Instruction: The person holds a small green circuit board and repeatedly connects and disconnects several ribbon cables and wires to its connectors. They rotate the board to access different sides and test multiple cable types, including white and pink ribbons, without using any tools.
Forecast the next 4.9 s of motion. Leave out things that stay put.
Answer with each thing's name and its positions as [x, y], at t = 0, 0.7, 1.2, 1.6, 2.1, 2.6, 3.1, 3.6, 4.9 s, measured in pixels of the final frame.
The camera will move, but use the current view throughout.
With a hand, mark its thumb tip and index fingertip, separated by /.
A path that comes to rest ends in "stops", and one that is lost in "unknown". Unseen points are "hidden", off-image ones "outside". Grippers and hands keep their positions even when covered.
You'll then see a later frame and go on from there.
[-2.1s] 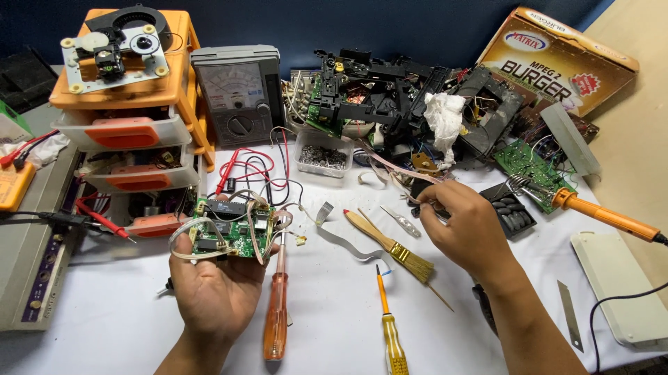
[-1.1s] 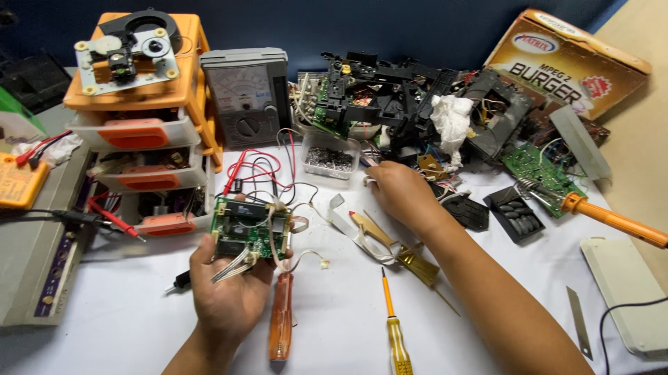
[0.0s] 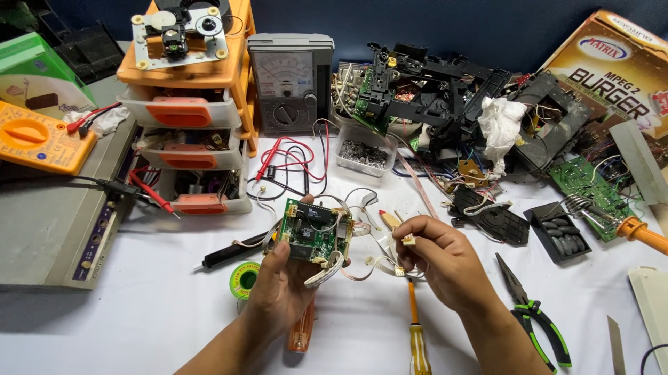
small green circuit board with wires: [314, 232] [321, 240] [326, 241] [325, 244] [325, 242] [344, 254] [347, 261] [352, 264] [362, 257]
short white-pink ribbon cable: [402, 250] [404, 260] [405, 261] [400, 261] [397, 261] [408, 266] [405, 268] [407, 279] [408, 273]
left hand: [286, 243]/[311, 201] [286, 240]/[320, 204] [291, 241]/[322, 207] [295, 252]/[325, 210] [288, 246]/[330, 223] [319, 267]/[352, 230] [323, 282]/[352, 232] [332, 294]/[355, 235] [347, 284]/[359, 229]
right hand: [411, 242]/[397, 239] [410, 246]/[394, 250] [414, 245]/[395, 247] [409, 249]/[392, 241] [402, 254]/[393, 242] [391, 264]/[388, 248] [388, 266]/[388, 252] [387, 263]/[387, 250] [384, 257]/[384, 249]

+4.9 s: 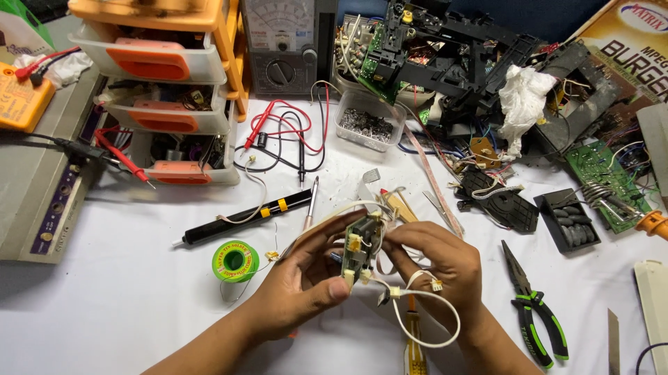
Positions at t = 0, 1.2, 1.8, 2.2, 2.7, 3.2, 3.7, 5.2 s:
small green circuit board with wires: [362, 250] [378, 251] [369, 251] [359, 272] [361, 291] [362, 294] [357, 274] [316, 198]
short white-pink ribbon cable: [415, 273] [434, 248] [416, 246] [392, 251] [393, 264] [398, 268] [395, 240] [264, 166]
left hand: [344, 284]/[359, 215] [370, 292]/[375, 222] [357, 269]/[331, 240] [354, 280]/[360, 253] [375, 302]/[371, 273] [376, 303]/[371, 275] [367, 277]/[367, 262] [309, 218]/[274, 172]
right hand: [385, 247]/[386, 238] [410, 227]/[398, 213] [402, 261]/[390, 242] [383, 282]/[380, 263] [373, 302]/[374, 273] [380, 309]/[378, 284] [385, 284]/[373, 265] [386, 237]/[392, 204]

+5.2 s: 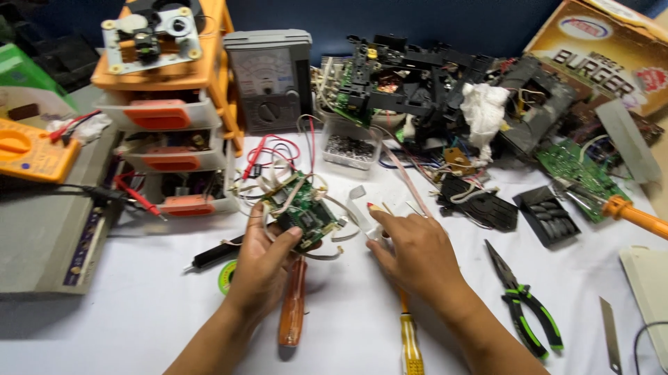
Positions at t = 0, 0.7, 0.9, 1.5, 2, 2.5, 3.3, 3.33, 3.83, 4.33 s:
small green circuit board with wires: [304, 214] [302, 210] [305, 211] [311, 214] [323, 222] [313, 218] [299, 213] [301, 214] [322, 236] [334, 251]
long pink ribbon cable: [410, 184] [398, 182] [400, 181] [403, 183] [396, 185] [395, 184] [411, 190] [411, 190] [396, 185] [385, 183]
short white-pink ribbon cable: [256, 191] [260, 186] [265, 187] [273, 190] [281, 203] [264, 198] [257, 200] [257, 202] [266, 231] [271, 260]
left hand: [297, 231]/[267, 195] [299, 233]/[274, 191] [304, 239]/[278, 195] [313, 241]/[281, 196] [335, 262]/[299, 214] [325, 251]/[268, 206] [319, 243]/[271, 189] [322, 244]/[272, 189] [347, 271]/[285, 208] [356, 282]/[304, 230]
right hand: [370, 243]/[373, 213] [415, 218]/[401, 210] [412, 218]/[397, 202] [397, 234]/[385, 224] [378, 241]/[380, 242] [380, 244]/[378, 235] [366, 268]/[373, 270] [365, 267]/[374, 269] [367, 251]/[366, 238] [377, 249]/[385, 248]

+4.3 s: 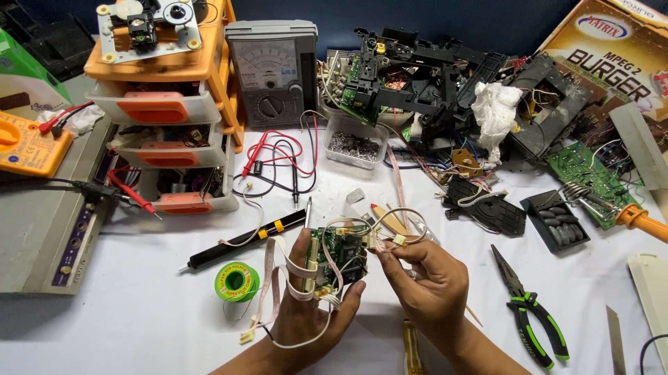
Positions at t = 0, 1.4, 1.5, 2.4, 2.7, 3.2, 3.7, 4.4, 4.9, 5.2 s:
small green circuit board with wires: [337, 257] [343, 272] [348, 274] [348, 282] [348, 283] [351, 285] [348, 291] [337, 269] [328, 257] [318, 249]
long pink ribbon cable: [400, 193] [394, 194] [394, 195] [386, 196] [386, 197] [386, 198] stops
short white-pink ribbon cable: [271, 266] [279, 292] [286, 292] [289, 287] [290, 288] [293, 281] [287, 285] [278, 248] [272, 229] [261, 215]
left hand: [360, 290]/[306, 235] [349, 279]/[329, 247] [334, 261]/[344, 246] [357, 306]/[331, 266] [356, 306]/[334, 265] [356, 306]/[340, 260] [355, 309]/[340, 270] [350, 306]/[308, 241] [343, 297]/[307, 217] [343, 281]/[296, 219]
right hand: [382, 256]/[391, 255] [387, 255]/[384, 249] [387, 252]/[385, 247] [381, 262]/[365, 251] [379, 262]/[363, 250] [383, 271]/[368, 251] [384, 278]/[373, 263] [390, 269]/[371, 250] [381, 272]/[371, 229] [376, 271]/[371, 255]

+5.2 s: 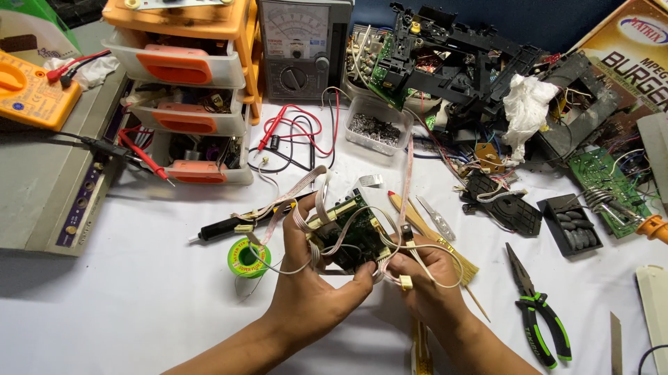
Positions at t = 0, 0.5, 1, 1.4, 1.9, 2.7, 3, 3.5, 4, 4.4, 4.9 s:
small green circuit board with wires: [350, 233] [340, 237] [343, 240] [347, 221] [344, 202] [332, 197] [324, 184] [268, 157] stops
long pink ribbon cable: [406, 187] [405, 190] [405, 192] [408, 189] [414, 175] [414, 181] [414, 179] [431, 218] [473, 237] [459, 228] [454, 226]
short white-pink ribbon cable: [292, 193] [292, 190] [294, 194] [303, 175] [292, 174] [283, 151] [277, 144] [212, 130] stops
left hand: [372, 268]/[329, 200] [371, 271]/[311, 198] [375, 277]/[320, 204] [373, 258]/[323, 189] [339, 225]/[319, 173] [326, 217]/[297, 167] [315, 209]/[284, 160] [275, 189]/[214, 156] [271, 182]/[228, 152] stops
right hand: [395, 260]/[389, 243] [388, 259]/[379, 242] [392, 265]/[381, 248] [390, 250]/[381, 250] [405, 229]/[390, 217] [399, 237]/[402, 210] [356, 276]/[364, 247] [428, 216]/[422, 206] [474, 212]/[481, 207] [442, 229]/[446, 218] [435, 230]/[437, 222]

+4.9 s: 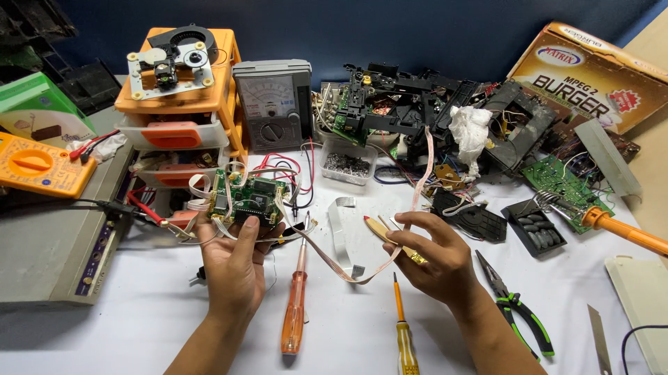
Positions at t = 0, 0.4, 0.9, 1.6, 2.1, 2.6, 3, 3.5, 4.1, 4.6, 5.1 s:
small green circuit board with wires: [246, 199] [271, 204] [286, 213] [324, 228] [354, 242] [391, 213] [390, 213] [387, 215] [371, 230] [316, 234] [318, 239]
long pink ribbon cable: [404, 237] [401, 237] [369, 242] [363, 249] [385, 256] [377, 252] [374, 267] [372, 269] [389, 270] [363, 267] [357, 279]
short white-pink ribbon cable: [198, 185] [226, 187] [243, 194] [283, 209] [313, 222] [354, 195] [352, 195] [350, 193] [332, 213] [278, 221] [274, 222]
left hand: [252, 220]/[217, 197] [269, 223]/[237, 195] [284, 234]/[255, 202] [323, 263]/[300, 215] [350, 297]/[337, 235] [315, 264]/[311, 244] [270, 233]/[241, 192] [255, 222]/[232, 195] [326, 267]/[314, 213] [305, 256]/[298, 206] [296, 265]/[294, 211]
right hand: [390, 243]/[390, 236] [392, 234]/[386, 232] [405, 222]/[391, 209] [360, 268]/[365, 253] [357, 272]/[376, 252] [380, 243]/[402, 215] [380, 240]/[402, 213] [378, 243]/[398, 215] [362, 262]/[382, 232] [389, 271]/[391, 233] [340, 291]/[351, 269]

